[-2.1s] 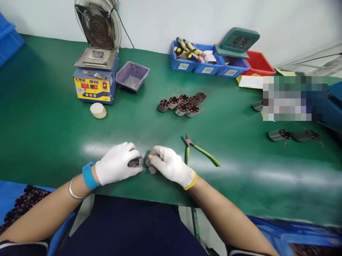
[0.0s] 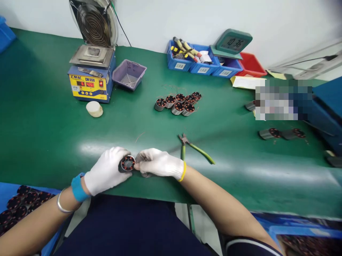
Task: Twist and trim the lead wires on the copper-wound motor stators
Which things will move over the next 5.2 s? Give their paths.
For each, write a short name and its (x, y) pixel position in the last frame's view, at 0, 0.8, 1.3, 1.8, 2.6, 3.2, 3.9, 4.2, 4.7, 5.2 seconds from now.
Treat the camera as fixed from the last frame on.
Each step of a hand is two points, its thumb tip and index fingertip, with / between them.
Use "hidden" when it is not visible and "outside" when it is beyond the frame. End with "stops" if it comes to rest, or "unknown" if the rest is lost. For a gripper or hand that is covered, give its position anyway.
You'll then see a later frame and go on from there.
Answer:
copper-wound motor stator: (127, 164) (132, 168) (134, 156) (132, 160) (130, 158) (131, 168) (131, 166) (129, 166) (130, 169) (129, 170)
left hand: (127, 171)/(129, 158) (132, 154)/(137, 164) (111, 139)/(128, 142) (133, 163)/(134, 146) (134, 167)/(120, 129) (130, 172)/(137, 157) (137, 176)/(130, 142) (133, 171)/(127, 135) (133, 175)/(131, 140) (132, 175)/(130, 140)
right hand: (136, 168)/(139, 167) (138, 166)/(144, 172) (145, 158)/(149, 167) (141, 164)/(144, 169) (141, 163)/(138, 149) (146, 171)/(138, 149) (142, 167)/(135, 156) (138, 158)/(135, 159) (135, 152)/(124, 145) (133, 153)/(132, 154)

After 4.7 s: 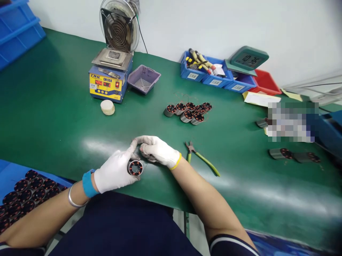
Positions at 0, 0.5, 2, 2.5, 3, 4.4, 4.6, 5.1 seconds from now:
copper-wound motor stator: (135, 168) (135, 169) (132, 167) (135, 171) (137, 183) (132, 165) stops
left hand: (137, 174)/(140, 140) (137, 174)/(139, 140) (134, 171)/(138, 140) (134, 165)/(140, 167) (134, 203)/(125, 194) (132, 173)/(140, 153) (139, 172)/(134, 143) (135, 169)/(136, 142)
right hand: (143, 152)/(132, 143) (140, 153)/(139, 153) (148, 172)/(146, 163) (147, 171)/(144, 173) (150, 179)/(149, 185) (166, 171)/(164, 159) (139, 175)/(136, 167) (138, 175)/(137, 159)

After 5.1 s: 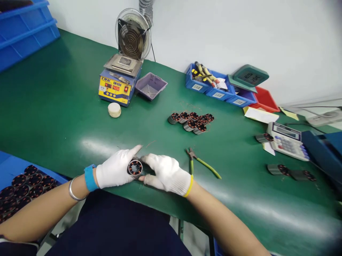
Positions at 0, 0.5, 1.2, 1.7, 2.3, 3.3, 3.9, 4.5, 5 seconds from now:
copper-wound motor stator: (135, 168) (135, 169) (136, 190) (138, 182) (137, 170) (137, 171) (139, 170) (138, 168) (143, 158)
green-handled wire cutters: (197, 161) (197, 161) (197, 161) (197, 161) (197, 161) (197, 161) (197, 161) (201, 164) (199, 170)
left hand: (137, 172)/(141, 146) (137, 175)/(141, 152) (136, 210)/(134, 198) (135, 201)/(133, 187) (142, 175)/(138, 165) (142, 176)/(135, 168) (144, 173)/(141, 165) (146, 174)/(143, 159) (152, 162)/(149, 155)
right hand: (141, 178)/(140, 163) (147, 171)/(144, 171) (150, 186)/(148, 190) (149, 178)/(147, 181) (165, 171)/(166, 163) (163, 163)/(154, 168) (162, 156)/(158, 161) (192, 165)/(201, 154) (204, 181)/(207, 175)

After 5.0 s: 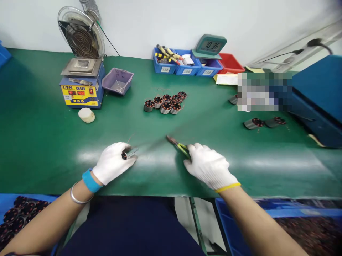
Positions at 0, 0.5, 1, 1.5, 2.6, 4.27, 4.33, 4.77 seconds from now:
copper-wound motor stator: (126, 154) (127, 152) (128, 153) (126, 157) (125, 170) (126, 154) stops
green-handled wire cutters: (182, 148) (156, 164) (148, 164) (149, 158) (162, 151) hidden hidden (146, 167)
left hand: (134, 155)/(131, 150) (132, 153)/(132, 150) (131, 153)/(131, 151) (131, 158)/(129, 147) (128, 170)/(122, 170) (127, 154)/(126, 158) stops
right hand: (189, 157)/(191, 150) (160, 182)/(148, 166) (150, 178)/(145, 172) (150, 169)/(145, 160) (130, 165)/(126, 169) unknown

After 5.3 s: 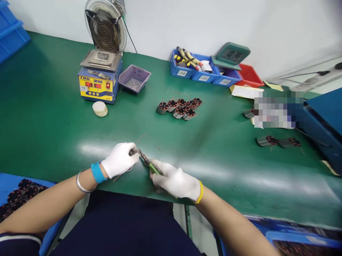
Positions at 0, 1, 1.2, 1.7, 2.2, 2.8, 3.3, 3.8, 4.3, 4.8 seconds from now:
copper-wound motor stator: (133, 152) (216, 143) (254, 142) stops
green-handled wire cutters: (152, 167) (158, 160) (158, 159) (212, 172) (225, 171) stops
copper-wound motor stator: (162, 108) (162, 108) (162, 108) (162, 108) (162, 108) (162, 108) (162, 108) (156, 118) (151, 160) (149, 160)
right hand: (154, 177)/(148, 172) (218, 147)/(224, 141) (159, 182)/(162, 159) (215, 180)/(215, 166) (214, 112)/(234, 107) (201, 118)/(207, 105) (139, 147)/(140, 126) (157, 123)/(153, 112) (165, 164)/(167, 138) (160, 183)/(145, 169)

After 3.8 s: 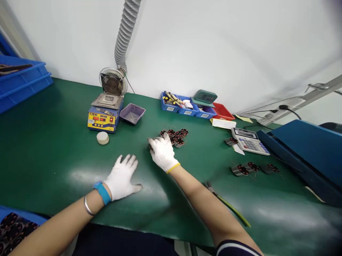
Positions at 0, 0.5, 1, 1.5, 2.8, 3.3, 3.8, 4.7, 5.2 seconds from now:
copper-wound motor stator: (152, 146) (148, 188) (147, 188) (146, 189) (145, 190) (144, 191) (145, 189) (144, 185) (141, 189)
left hand: (143, 189)/(140, 163) (148, 205)/(143, 164) (150, 190)/(145, 160) (151, 197)/(143, 163) (146, 191)/(147, 186) (147, 194)/(148, 189) (147, 194)/(147, 188) (148, 185)/(147, 189) (144, 199)/(140, 184)
right hand: (152, 151)/(149, 141) (161, 192)/(161, 165) (156, 212)/(143, 196) (156, 185)/(155, 190) (154, 192)/(155, 194) (163, 211)/(156, 207) (152, 186)/(152, 190) (152, 196)/(155, 202) (150, 199)/(150, 192)

